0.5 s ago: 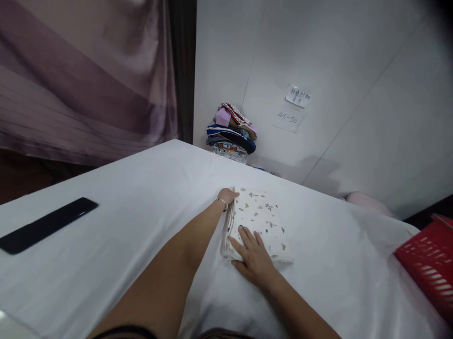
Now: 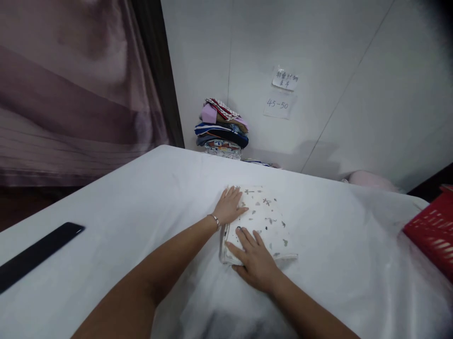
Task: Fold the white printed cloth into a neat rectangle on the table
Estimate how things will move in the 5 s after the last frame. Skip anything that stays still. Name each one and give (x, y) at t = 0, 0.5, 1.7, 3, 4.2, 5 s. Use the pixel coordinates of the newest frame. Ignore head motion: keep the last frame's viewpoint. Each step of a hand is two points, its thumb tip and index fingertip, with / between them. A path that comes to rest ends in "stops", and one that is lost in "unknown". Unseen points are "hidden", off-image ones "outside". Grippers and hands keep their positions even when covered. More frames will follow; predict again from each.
left hand: (247, 209)/(244, 195) (247, 207)/(242, 195) (238, 224)/(238, 210) (226, 228)/(227, 231) (228, 229)/(228, 232) (229, 233)/(227, 232)
right hand: (235, 268)/(228, 245) (234, 268)/(228, 244) (235, 268)/(228, 245) (233, 225)/(235, 230) (235, 226)/(234, 231) (240, 209)/(234, 206)

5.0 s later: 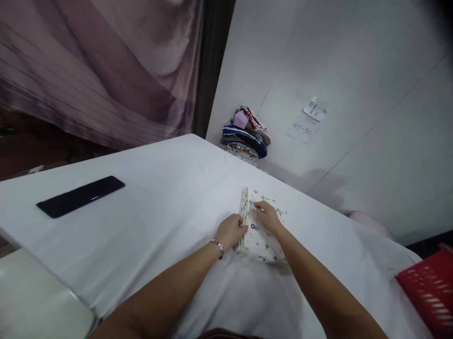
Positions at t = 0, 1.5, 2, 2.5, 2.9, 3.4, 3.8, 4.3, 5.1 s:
white printed cloth: (264, 222) (266, 223) (267, 222) (268, 222) (270, 223) (280, 234) (286, 239) stops
left hand: (245, 227)/(243, 226) (244, 226)/(242, 223) (244, 226)/(242, 223) (246, 225)/(242, 216) (248, 227)/(241, 212) (258, 226)/(252, 214) (250, 243)/(247, 242) (250, 248)/(247, 241) (250, 248)/(247, 242)
right hand: (258, 209)/(252, 205) (256, 197)/(256, 190) (262, 204)/(263, 195) (289, 235)/(297, 227) (291, 240)/(295, 230) (307, 262)/(311, 249) (262, 255)/(259, 249) (258, 246)/(255, 249) (258, 244)/(257, 248)

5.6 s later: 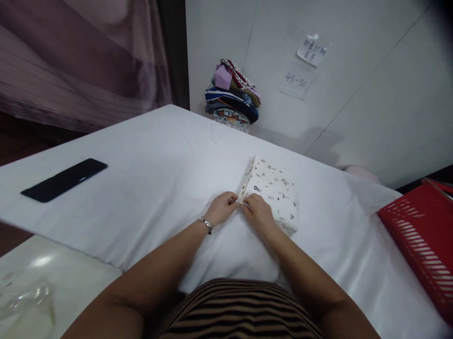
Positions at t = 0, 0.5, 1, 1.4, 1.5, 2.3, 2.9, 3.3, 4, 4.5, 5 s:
left hand: (238, 204)/(239, 201) (238, 204)/(237, 200) (236, 203)/(237, 203) (235, 203)/(237, 204) (236, 201)/(236, 205) (237, 202)/(235, 205) (236, 203)/(235, 205) (235, 204)/(234, 204) (235, 201)/(234, 202) (235, 200)/(235, 197) (241, 195)/(237, 197)
right hand: (243, 205)/(243, 205) (246, 202)/(246, 204) (246, 202)/(246, 203) (241, 203)/(241, 204) (242, 204)/(241, 204) (251, 177)/(249, 171) (256, 159)/(255, 156) (253, 161)/(255, 161) (252, 158)/(255, 160) (279, 168)/(283, 167) (291, 197)/(299, 193)

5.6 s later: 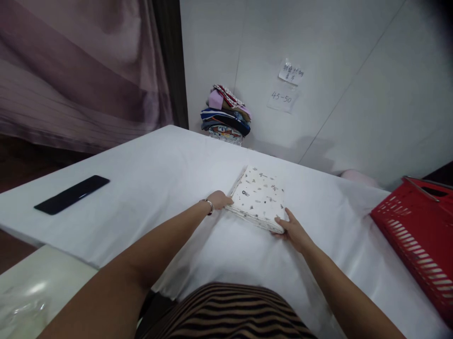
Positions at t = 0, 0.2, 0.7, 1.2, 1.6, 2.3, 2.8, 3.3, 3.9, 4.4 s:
left hand: (232, 203)/(226, 206) (231, 203)/(226, 207) (230, 203)/(225, 203) (230, 203)/(228, 203) (227, 203)/(227, 204) (225, 204)/(226, 205) (225, 204)/(226, 205) (225, 204)/(227, 201) (226, 204)/(232, 200) (226, 203)/(232, 199)
right hand: (275, 217)/(286, 210) (275, 221)/(283, 207) (241, 197)/(234, 197) (236, 195)/(232, 197) (234, 194)/(229, 196) (247, 179)/(243, 177) (244, 178)/(240, 181) (243, 178)/(247, 169) (241, 176)/(244, 170) (240, 178)/(244, 171)

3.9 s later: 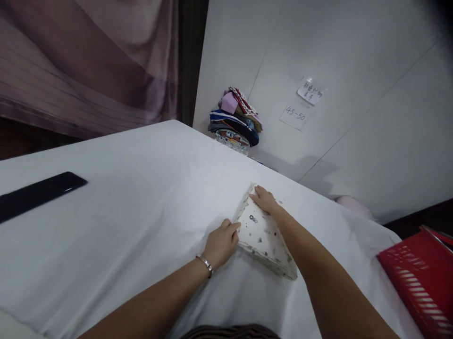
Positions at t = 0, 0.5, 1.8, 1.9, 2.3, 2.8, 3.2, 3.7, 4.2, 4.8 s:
left hand: (235, 233)/(241, 227) (235, 233)/(241, 226) (235, 233)/(241, 229) (235, 233)/(241, 229) (235, 233)/(241, 227) (234, 230)/(234, 226) (242, 228)/(235, 231) (240, 222)/(235, 223) (243, 203)/(238, 203) (245, 196)/(240, 196)
right hand: (250, 195)/(254, 187) (251, 198)/(254, 190) (241, 194)/(251, 187) (237, 197)/(247, 189) (246, 190)/(251, 182) (262, 194)/(267, 189) (267, 195)/(272, 193) (274, 199)/(280, 199) (288, 207)/(293, 215) (292, 216)/(288, 213)

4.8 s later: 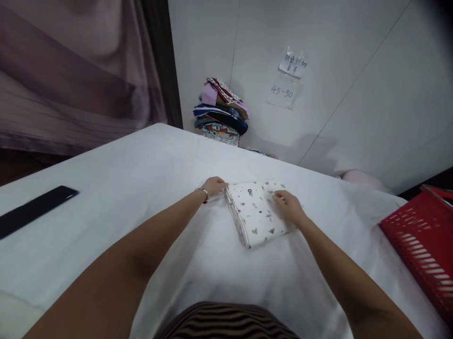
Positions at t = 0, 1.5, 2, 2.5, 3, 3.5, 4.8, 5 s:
left hand: (228, 185)/(224, 185) (231, 201)/(231, 205) (232, 201)/(232, 206) (233, 205)/(232, 209) stops
right hand: (275, 197)/(273, 194) (238, 209)/(238, 211) (240, 207)/(239, 211) (239, 207)/(237, 211) (236, 208)/(237, 210) (239, 208)/(238, 210) (235, 210)/(239, 210) (240, 209)/(240, 210)

